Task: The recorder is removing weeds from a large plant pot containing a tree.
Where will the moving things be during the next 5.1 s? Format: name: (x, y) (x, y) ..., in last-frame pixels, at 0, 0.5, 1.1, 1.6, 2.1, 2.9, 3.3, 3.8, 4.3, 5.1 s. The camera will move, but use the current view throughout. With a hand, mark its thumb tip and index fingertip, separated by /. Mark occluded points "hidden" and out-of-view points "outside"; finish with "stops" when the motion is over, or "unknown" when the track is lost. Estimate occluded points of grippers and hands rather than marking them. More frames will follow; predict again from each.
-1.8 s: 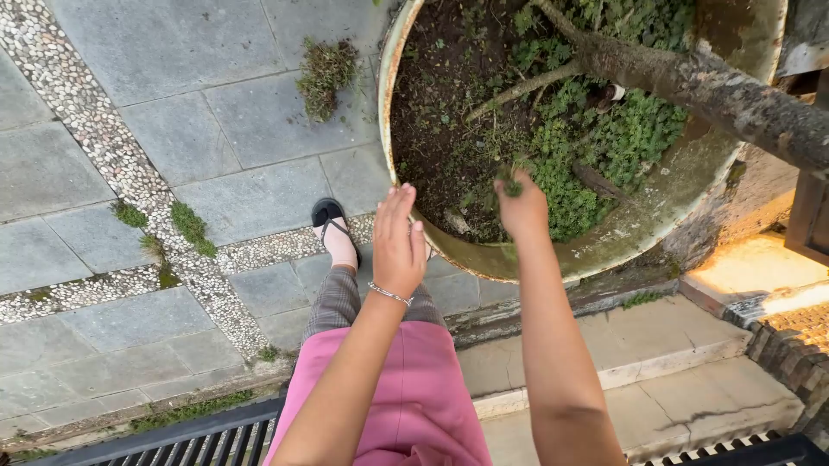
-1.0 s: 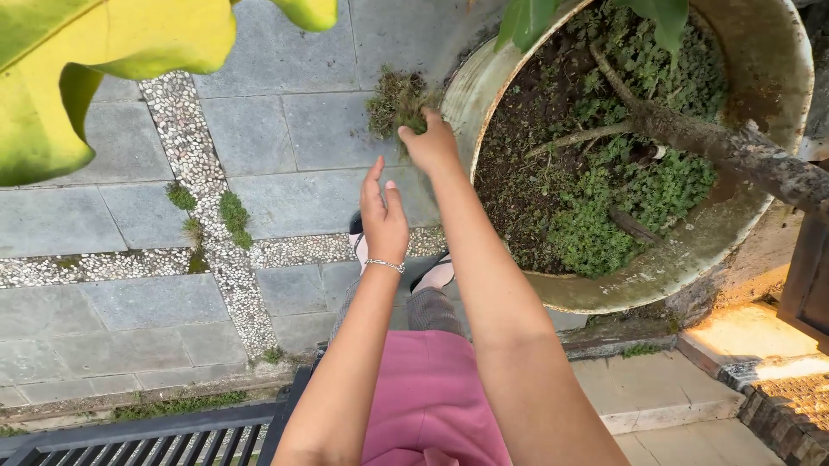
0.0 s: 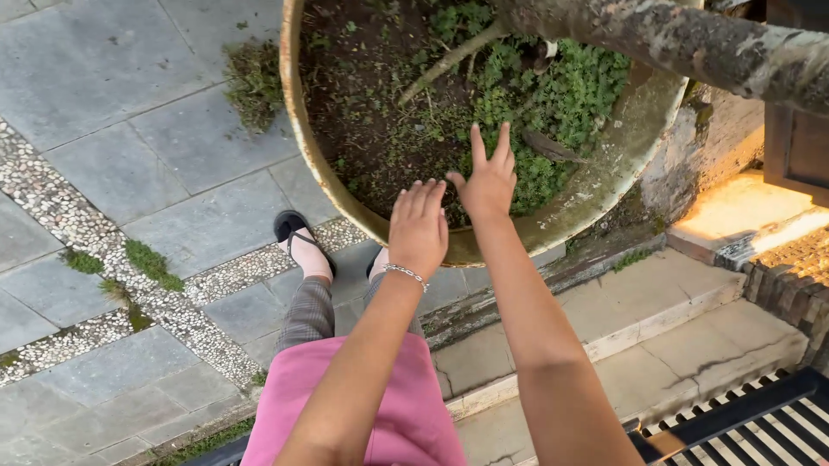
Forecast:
leafy handful of green weeds: hidden (485, 161) (467, 181) (474, 162) (484, 150) (495, 154) (500, 156) (490, 145) (486, 167) (497, 181)
right hand: (452, 175)/(474, 123) (475, 159)/(481, 158) (469, 172)/(472, 174) (474, 159)/(479, 154) (470, 152)/(476, 151) (484, 122)/(490, 105) (495, 168)/(499, 164) (482, 148)/(495, 137) (484, 170)/(489, 162) (490, 184)/(496, 188)

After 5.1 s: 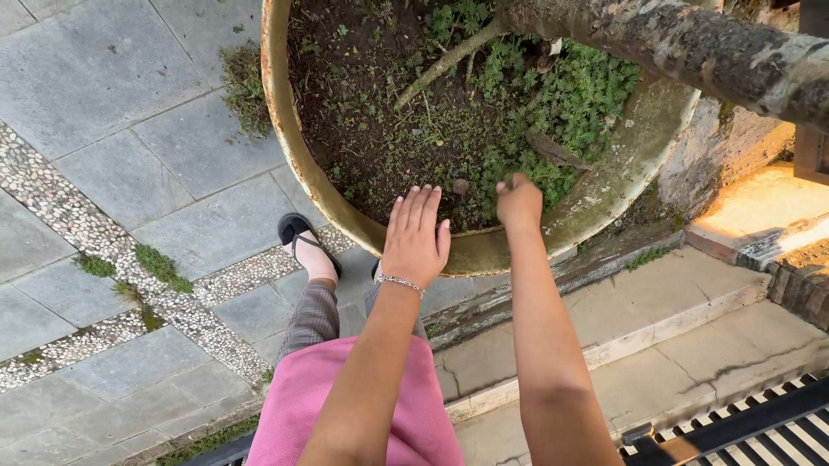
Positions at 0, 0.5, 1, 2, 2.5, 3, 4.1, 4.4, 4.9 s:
leafy handful of green weeds: (508, 181) (488, 172) (481, 177) (508, 187) (504, 172) (542, 183) (506, 204) (532, 188) (509, 167)
left hand: (445, 223)/(436, 189) (446, 226)/(436, 190) (445, 226)/(436, 192) (447, 224)/(437, 189) (447, 223)/(436, 188) (451, 219)/(438, 186) (455, 224)/(444, 191) (466, 223)/(452, 193) (475, 221)/(451, 192)
right hand: (500, 184)/(506, 189) (485, 179)/(491, 169) (487, 188)/(485, 171) (499, 181)/(508, 170) (502, 180)/(502, 167) (531, 193)/(545, 174) (511, 209)/(513, 188) (524, 193)/(540, 167) (522, 172)/(517, 158)

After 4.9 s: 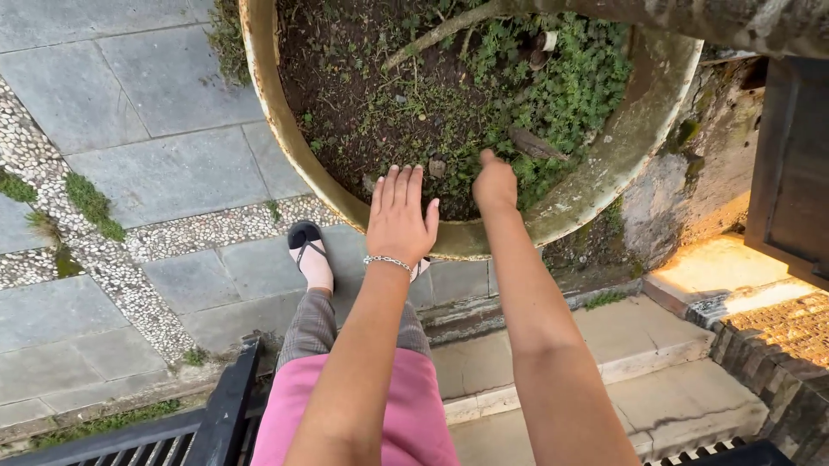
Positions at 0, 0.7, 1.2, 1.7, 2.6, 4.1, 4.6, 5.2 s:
leafy handful of green weeds: (479, 168) (471, 176) (481, 166) (484, 161) (490, 154) (454, 115) (492, 173) (482, 161)
right hand: (491, 175)/(488, 161) (473, 183)/(467, 171) (489, 170)/(496, 152) (493, 168)/(501, 127) (502, 161)/(505, 151) (460, 129)/(462, 110) (493, 176)/(511, 157) (480, 170)/(489, 164)

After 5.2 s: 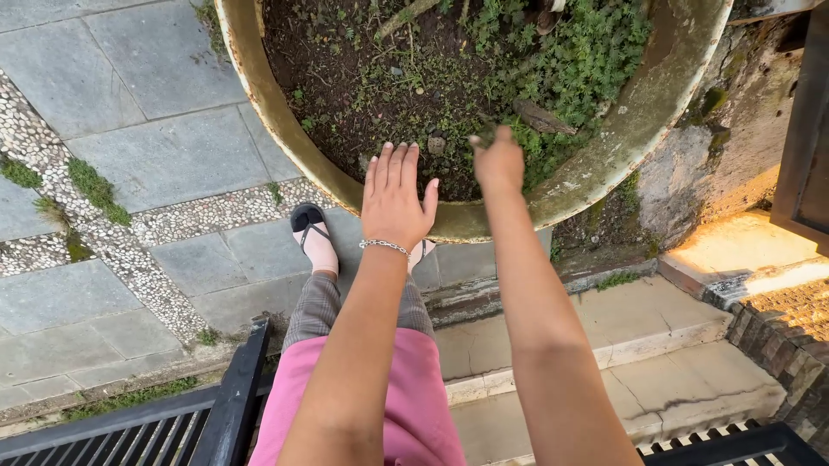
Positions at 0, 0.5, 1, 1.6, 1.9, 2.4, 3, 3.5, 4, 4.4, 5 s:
leafy handful of green weeds: (483, 138) (510, 174) (505, 168) (527, 153) (481, 150) (178, 50) hidden hidden hidden hidden hidden
small bunch of green weed sprigs: hidden hidden hidden hidden hidden hidden hidden hidden (528, 150) (525, 159) (522, 171)
left hand: (433, 181)/(411, 145) (433, 180)/(411, 144) (433, 180)/(411, 144) (431, 178)/(411, 141) (373, 172)/(363, 133) (103, 130)/(89, 98) (309, 181)/(302, 144) (449, 204)/(439, 174) (462, 206)/(444, 174) stops
right hand: (481, 148)/(490, 141) (496, 183)/(525, 158) (503, 178)/(510, 162) (528, 162)/(547, 141) (460, 152)/(476, 131) (164, 71)/(184, 20) (408, 142)/(404, 134) (489, 134)/(551, 120) (523, 147)/(529, 152) (507, 144)/(513, 149) (495, 195)/(527, 159)

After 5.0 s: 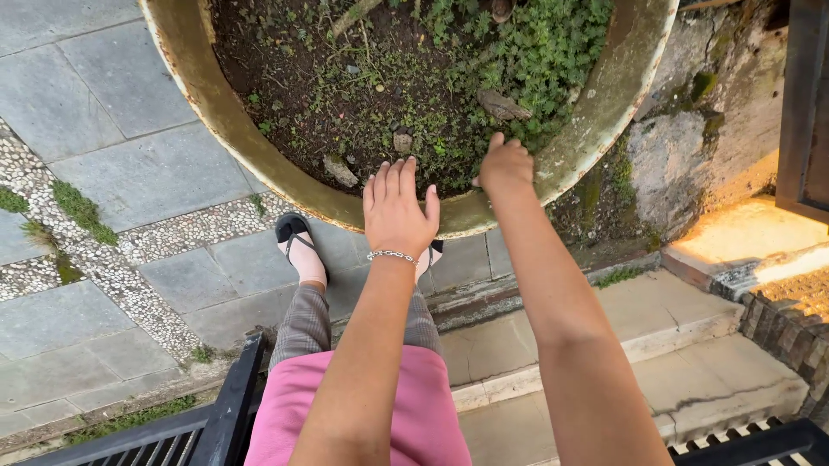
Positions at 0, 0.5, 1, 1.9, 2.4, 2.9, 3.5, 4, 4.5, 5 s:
small bunch of green weed sprigs: (499, 155) (497, 166) (483, 163) (458, 156) (473, 163) (458, 173) hidden hidden (461, 149) (467, 154)
right hand: (475, 182)/(506, 144) (497, 176)/(501, 171) (479, 164)/(475, 160) (458, 162)/(461, 158) (468, 170)/(478, 155) (455, 181)/(464, 158) (478, 125)/(490, 126) (495, 117)/(497, 102) (467, 114)/(471, 128) (477, 126)/(500, 125)

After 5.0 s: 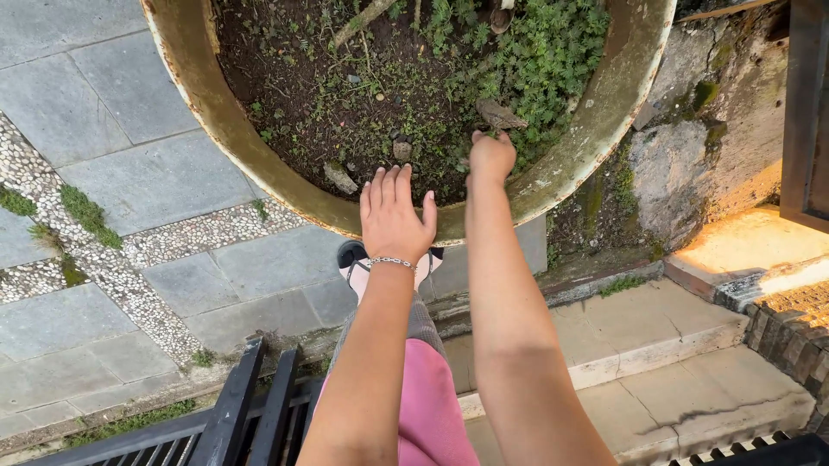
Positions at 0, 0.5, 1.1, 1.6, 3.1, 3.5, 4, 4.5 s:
small bunch of green weed sprigs: (468, 160) hidden hidden hidden hidden hidden (482, 73) (489, 69)
left hand: (428, 194)/(403, 165) (429, 194)/(404, 166) (426, 195)/(401, 165) (427, 193)/(402, 164) (457, 190)/(433, 162) (463, 187)/(436, 159) stops
right hand: (478, 133)/(501, 132) (497, 155)/(514, 136) (453, 153)/(461, 139) (469, 192)/(493, 168) (514, 104)/(506, 93) (478, 87)/(465, 53) (487, 84)/(482, 78) (505, 81)/(485, 71)

